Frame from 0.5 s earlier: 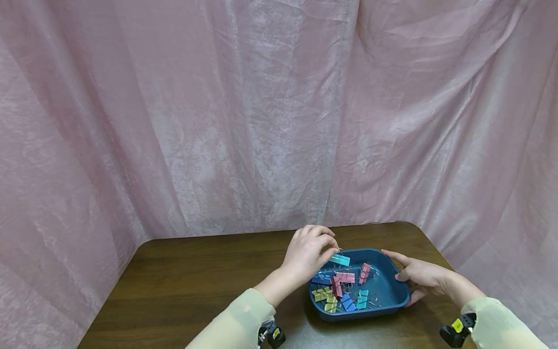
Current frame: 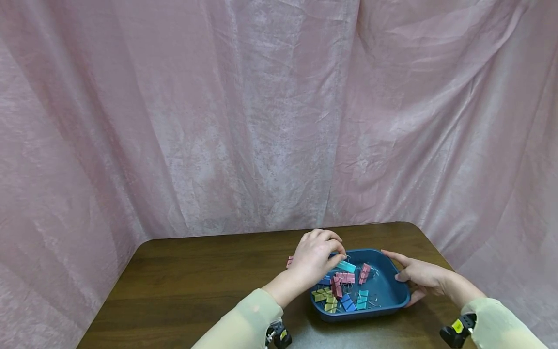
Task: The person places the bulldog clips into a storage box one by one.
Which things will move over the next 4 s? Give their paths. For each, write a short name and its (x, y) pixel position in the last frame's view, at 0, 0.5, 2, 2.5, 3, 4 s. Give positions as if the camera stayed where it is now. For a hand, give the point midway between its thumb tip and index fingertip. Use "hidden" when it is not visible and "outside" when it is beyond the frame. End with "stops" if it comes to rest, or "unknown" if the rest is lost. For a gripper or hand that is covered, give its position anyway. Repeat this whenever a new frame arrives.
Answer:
teal binder clip: (346, 267) (352, 272) (354, 287) stops

